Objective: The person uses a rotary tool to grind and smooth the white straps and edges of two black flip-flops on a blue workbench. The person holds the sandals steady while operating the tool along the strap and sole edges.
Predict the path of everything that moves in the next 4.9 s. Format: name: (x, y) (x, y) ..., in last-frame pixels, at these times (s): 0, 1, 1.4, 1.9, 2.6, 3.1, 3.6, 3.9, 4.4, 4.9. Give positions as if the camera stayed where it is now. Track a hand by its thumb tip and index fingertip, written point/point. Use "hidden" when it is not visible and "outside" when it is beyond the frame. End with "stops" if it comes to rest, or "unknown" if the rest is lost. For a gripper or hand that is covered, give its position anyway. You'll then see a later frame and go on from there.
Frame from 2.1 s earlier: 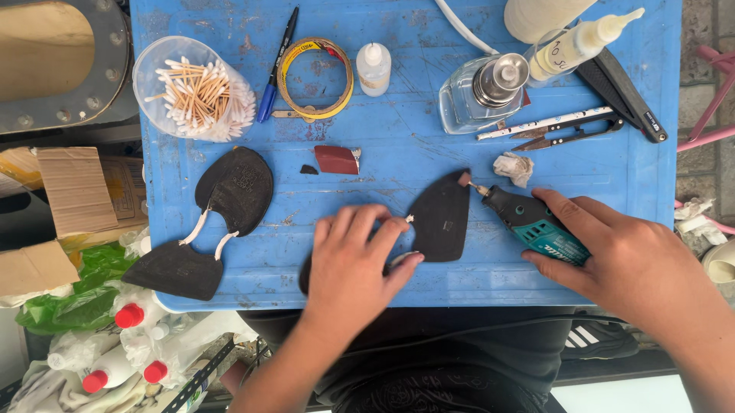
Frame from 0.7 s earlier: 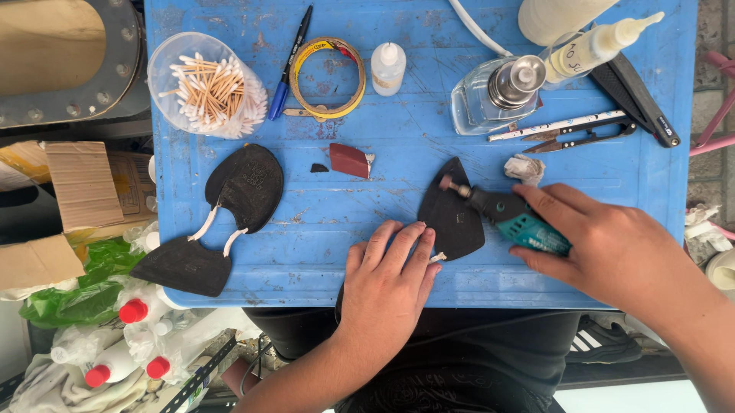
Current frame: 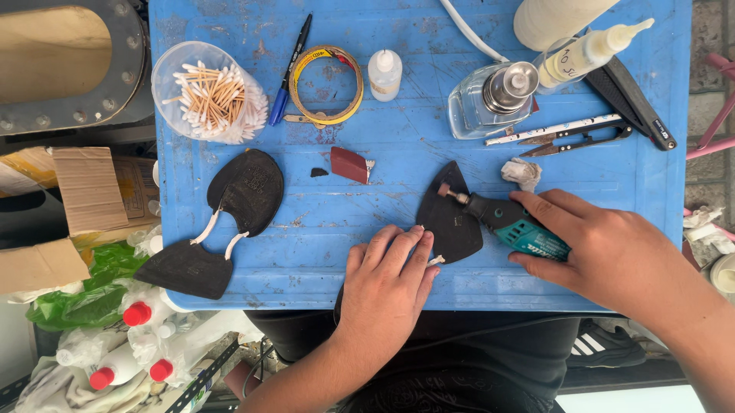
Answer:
teal and black rotary tool: (521, 231) (524, 220) (521, 229) (520, 229) (520, 232) (507, 242) (551, 236) (552, 231) (556, 244) (548, 240)
black flip-flop sole with white straps: (440, 227) (441, 226) (442, 226) (441, 226) (441, 227) (441, 227) (393, 228) (397, 226) (404, 240) (402, 247)
left hand: (437, 273)/(427, 235) (439, 273)/(429, 236) (438, 274)/(430, 235) (439, 273)/(430, 234) (440, 273)/(423, 245) (439, 273)/(421, 249) (377, 266)/(381, 234) (419, 225)/(406, 173) (434, 213)/(445, 191) (437, 212)/(447, 202)
right hand: (520, 261)/(522, 193) (523, 256)/(528, 189) (518, 256)/(522, 192) (519, 257)/(522, 191) (518, 261)/(516, 199) (510, 266)/(508, 202) (534, 271)/(532, 195) (539, 267)/(538, 190) (543, 280)/(538, 200) (544, 273)/(535, 202)

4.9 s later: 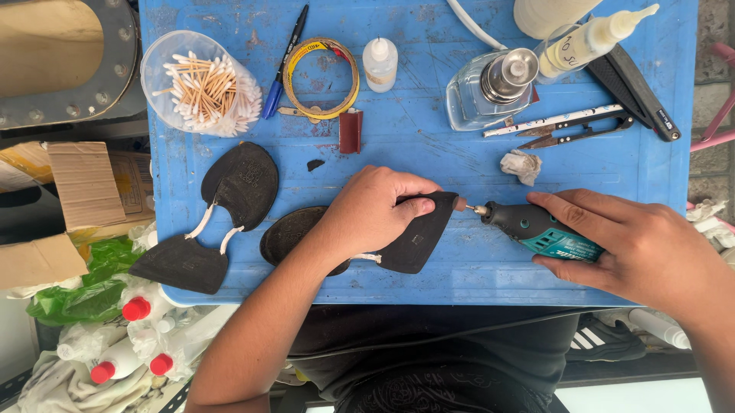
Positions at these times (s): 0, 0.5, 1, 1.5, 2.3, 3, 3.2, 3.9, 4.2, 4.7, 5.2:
left hand: (436, 206)/(446, 196) (435, 206)/(445, 193) (436, 205)/(447, 188) (436, 219)/(435, 182) (432, 219)/(440, 184) (437, 216)/(455, 198) (438, 216)/(458, 200) (443, 207)/(460, 198) (442, 208)/(460, 200) (440, 205)/(453, 197) (439, 200)/(455, 189)

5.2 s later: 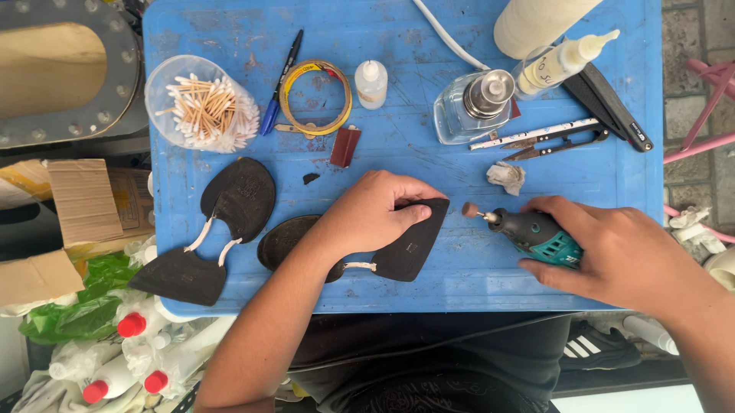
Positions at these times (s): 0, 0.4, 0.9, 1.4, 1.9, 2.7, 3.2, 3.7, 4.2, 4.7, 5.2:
teal and black rotary tool: (547, 240) (529, 239) (529, 238) (524, 239) (524, 238) (520, 245) (520, 246) (517, 244) (520, 243) (515, 257) (529, 245)
left hand: (432, 211)/(447, 200) (439, 208)/(449, 200) (437, 211)/(449, 206) (434, 209)/(442, 203) (433, 212)/(447, 208) (437, 209)/(450, 204) (436, 207)/(449, 203) (434, 207)/(447, 204) (434, 207)/(451, 203) (431, 206)/(448, 204) (412, 201)/(440, 166)
right hand: (528, 271)/(534, 209) (511, 266)/(518, 205) (516, 267)/(518, 206) (515, 268)/(514, 210) (509, 267)/(514, 209) (510, 273)/(509, 215) (508, 275)/(508, 217) (505, 272)/(509, 217) (512, 269)/(513, 214) (509, 286)/(506, 230) (511, 275)/(521, 214)

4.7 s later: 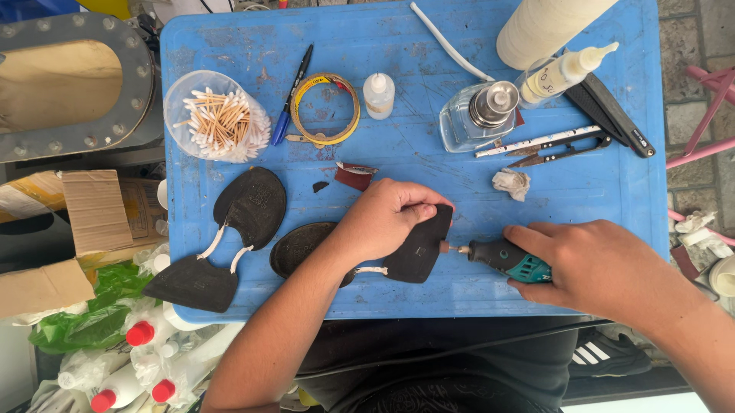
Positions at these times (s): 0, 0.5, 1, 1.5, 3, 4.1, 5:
teal and black rotary tool: (521, 263) (535, 251) (512, 248) (502, 242) (509, 224) (496, 241) (505, 262)
black flip-flop sole with white straps: (404, 254) (404, 247) (414, 237) (420, 234) (422, 233) (420, 234) (426, 225)
left hand: (437, 212)/(453, 211) (418, 208)/(445, 173) (431, 252)/(401, 213) (445, 250)/(402, 219) (447, 251)/(408, 238) (446, 255)/(405, 238) (417, 264)/(405, 253)
right hand: (516, 292)/(511, 236) (517, 280)/(526, 220) (511, 279)/(508, 216) (501, 271)/(498, 210) (506, 258)/(503, 191) (491, 272)/(483, 205) (500, 291)/(479, 224)

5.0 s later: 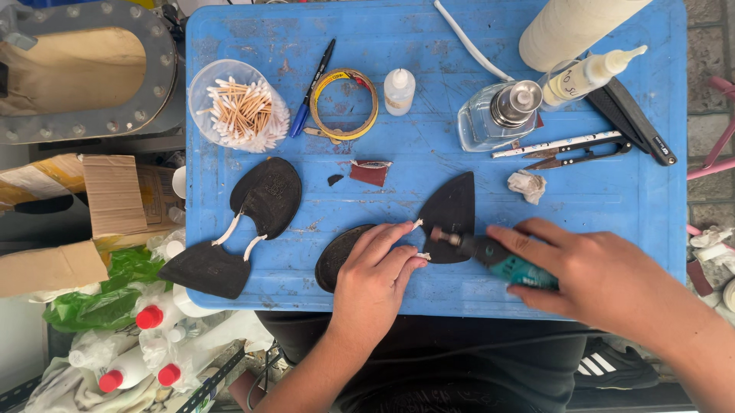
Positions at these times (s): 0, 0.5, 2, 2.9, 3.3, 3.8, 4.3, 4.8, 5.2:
teal and black rotary tool: (514, 265) (512, 254) (539, 245) (526, 245) (522, 241) stops
black flip-flop sole with white straps: (436, 224) (436, 224) (419, 231) stops
left hand: (425, 262)/(413, 251) (426, 263)/(407, 255) (451, 257)/(432, 184) (443, 264)/(439, 203) (446, 267)/(446, 193) stops
right hand: (508, 293)/(490, 225) (513, 287)/(489, 220) (523, 280)/(515, 207) (519, 278)/(504, 210) (517, 272)/(501, 208) stops

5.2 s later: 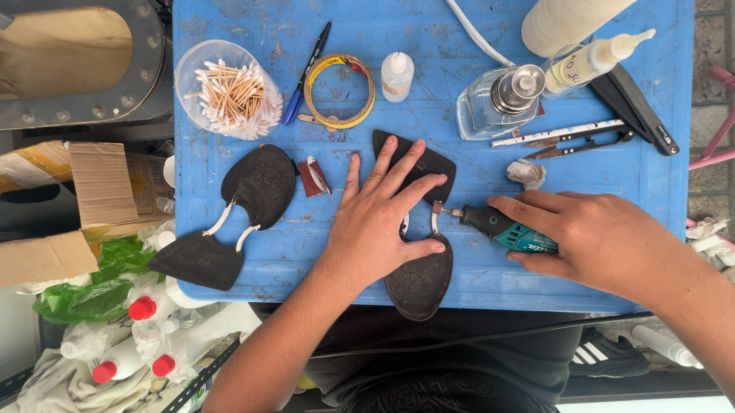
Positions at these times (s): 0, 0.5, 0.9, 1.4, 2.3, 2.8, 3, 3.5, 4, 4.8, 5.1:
teal and black rotary tool: (517, 232) (515, 235) (513, 240) (514, 249) (519, 233) (513, 232) stops
left hand: (442, 258)/(443, 185) (440, 260)/(443, 185) (435, 262)/(441, 183) (432, 267)/(442, 183) (445, 250)/(439, 185) (442, 235)/(440, 184) stops
right hand: (513, 261)/(496, 200) (516, 264)/(489, 200) (520, 271)/(486, 209) (523, 277)/(483, 217) (523, 266)/(497, 196) (520, 263)/(490, 198) stops

